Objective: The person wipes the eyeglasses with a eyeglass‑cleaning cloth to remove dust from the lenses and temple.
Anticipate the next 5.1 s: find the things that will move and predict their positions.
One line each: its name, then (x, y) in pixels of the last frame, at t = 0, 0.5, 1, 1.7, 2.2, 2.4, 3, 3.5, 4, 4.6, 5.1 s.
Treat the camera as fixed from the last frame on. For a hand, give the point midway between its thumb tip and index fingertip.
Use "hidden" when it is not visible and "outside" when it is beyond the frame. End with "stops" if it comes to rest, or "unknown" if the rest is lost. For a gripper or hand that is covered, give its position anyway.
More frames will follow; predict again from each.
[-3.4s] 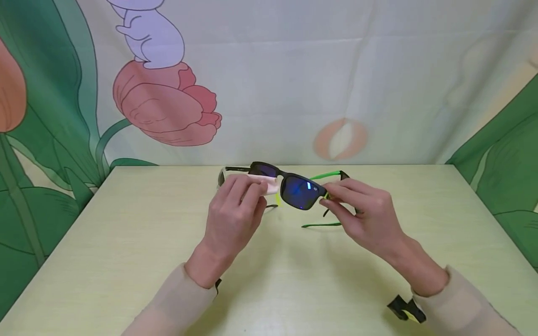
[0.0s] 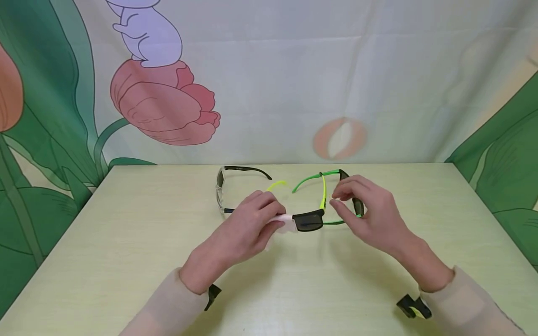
black sunglasses with neon yellow temples: (296, 219) (299, 221) (295, 213) (291, 208) (306, 211) (297, 204) (285, 205) (280, 204) (285, 205) (278, 206) (281, 202)
pale pink cleaning cloth: (285, 223) (289, 222) (289, 216) (289, 215) (295, 214) (303, 221) (304, 214) (302, 209) (302, 218) (305, 211) (306, 213)
left hand: (277, 217) (278, 217) (270, 212) (276, 212) (283, 206) (289, 212) (288, 212) (285, 210) (284, 217) (290, 212) (293, 214)
right hand: (320, 198) (309, 204) (307, 206) (306, 208) (302, 210) (301, 209) (300, 207) (300, 208) (301, 209) (302, 213) (303, 209)

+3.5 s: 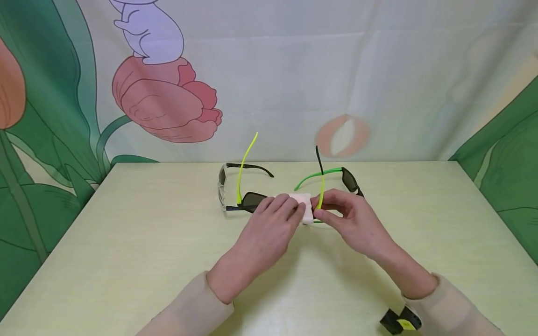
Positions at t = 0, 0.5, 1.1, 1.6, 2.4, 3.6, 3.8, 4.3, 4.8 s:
black sunglasses with neon yellow temples: (282, 202) (287, 203) (280, 204) (283, 200) (284, 201) (292, 207) (295, 207) (297, 211) (298, 211)
pale pink cleaning cloth: (304, 207) (304, 216) (307, 209) (308, 211) (311, 209) (309, 221) (306, 221) (287, 212) (288, 210)
left hand: (287, 208) (286, 215) (291, 210) (294, 212) (295, 207) (288, 217) (287, 217) (267, 210) (267, 213)
right hand: (302, 207) (303, 208) (304, 211) (305, 207) (306, 206) (307, 208) (309, 207) (316, 205) (315, 202)

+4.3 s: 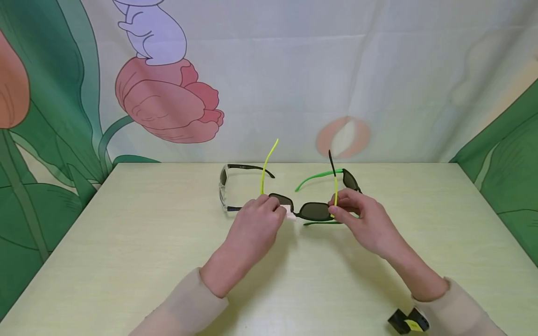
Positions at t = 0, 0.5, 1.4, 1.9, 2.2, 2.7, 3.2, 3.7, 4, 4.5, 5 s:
black sunglasses with neon yellow temples: (298, 212) (299, 212) (300, 213) (300, 213) (300, 212) (299, 213) (301, 213) (301, 212) (301, 213) (304, 219) (316, 223)
pale pink cleaning cloth: (288, 213) (289, 211) (294, 215) (297, 218) (294, 214) (293, 214) (298, 220) (296, 216) (295, 214) (301, 223) (305, 237)
left hand: (268, 211) (268, 213) (271, 212) (271, 214) (273, 207) (272, 207) (273, 212) (273, 205) (272, 206) (275, 217) (280, 228)
right hand: (317, 206) (316, 203) (317, 203) (319, 201) (317, 201) (317, 202) (320, 198) (318, 200) (317, 200) (318, 195) (322, 188)

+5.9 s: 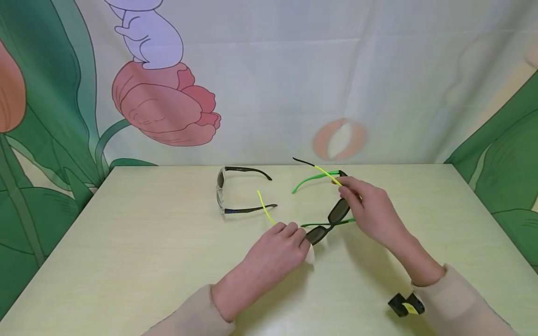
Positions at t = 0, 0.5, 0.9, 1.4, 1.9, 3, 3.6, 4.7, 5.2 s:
black sunglasses with neon yellow temples: (329, 226) (331, 214) (323, 208) (325, 204) (327, 206) (342, 207) (340, 207) (325, 206) (337, 206)
pale pink cleaning cloth: (310, 253) (320, 246) (320, 236) (322, 238) (322, 242) (290, 242) (289, 246) (315, 248) (301, 247)
left hand: (286, 235) (294, 229) (292, 225) (297, 229) (297, 232) (272, 229) (273, 230) (297, 235) (285, 232)
right hand: (323, 184) (322, 181) (310, 192) (310, 191) (313, 188) (327, 190) (325, 190) (311, 191) (321, 189)

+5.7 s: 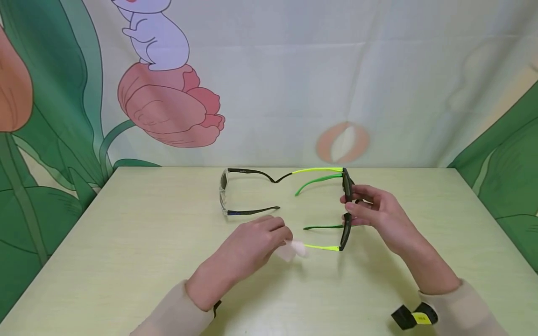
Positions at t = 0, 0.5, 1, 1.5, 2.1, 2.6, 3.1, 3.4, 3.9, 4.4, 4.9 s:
black sunglasses with neon yellow temples: (349, 210) (344, 211) (337, 210) (334, 209) (340, 210) (347, 210) (359, 209) (359, 213) (350, 222) (342, 226) (333, 229)
pale pink cleaning cloth: (292, 249) (297, 254) (308, 254) (319, 252) (305, 252) (296, 252) (275, 241) (264, 220) (267, 214) (274, 213) (272, 210)
left hand: (278, 234) (283, 238) (292, 239) (302, 239) (291, 237) (282, 236) (266, 224) (256, 210) (257, 206) (262, 206) (261, 204)
right hand: (332, 192) (329, 194) (322, 193) (319, 193) (323, 193) (329, 194) (338, 192) (337, 197) (330, 204) (322, 207) (315, 213)

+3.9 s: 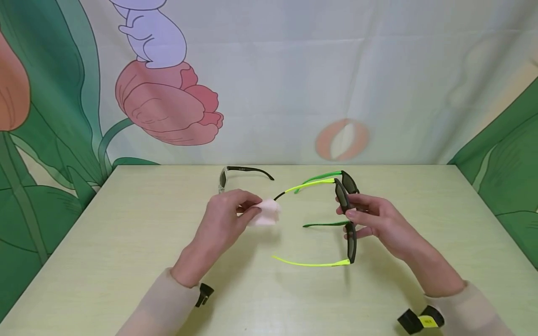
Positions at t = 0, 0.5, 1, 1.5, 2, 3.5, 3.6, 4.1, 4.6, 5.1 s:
black sunglasses with neon yellow temples: (349, 219) (341, 223) (332, 227) (325, 230) (317, 239) (336, 228) (336, 228) (335, 233) (326, 233) (317, 239)
pale pink cleaning cloth: (266, 212) (273, 210) (271, 208) (281, 206) (292, 211) (277, 205) (277, 206) (277, 208) (285, 207) (295, 209)
left hand: (256, 204) (261, 204) (260, 202) (268, 199) (280, 201) (265, 199) (265, 200) (266, 199) (274, 197) (283, 198)
right hand: (329, 201) (321, 205) (314, 210) (307, 212) (299, 218) (318, 210) (318, 211) (316, 213) (307, 214) (298, 217)

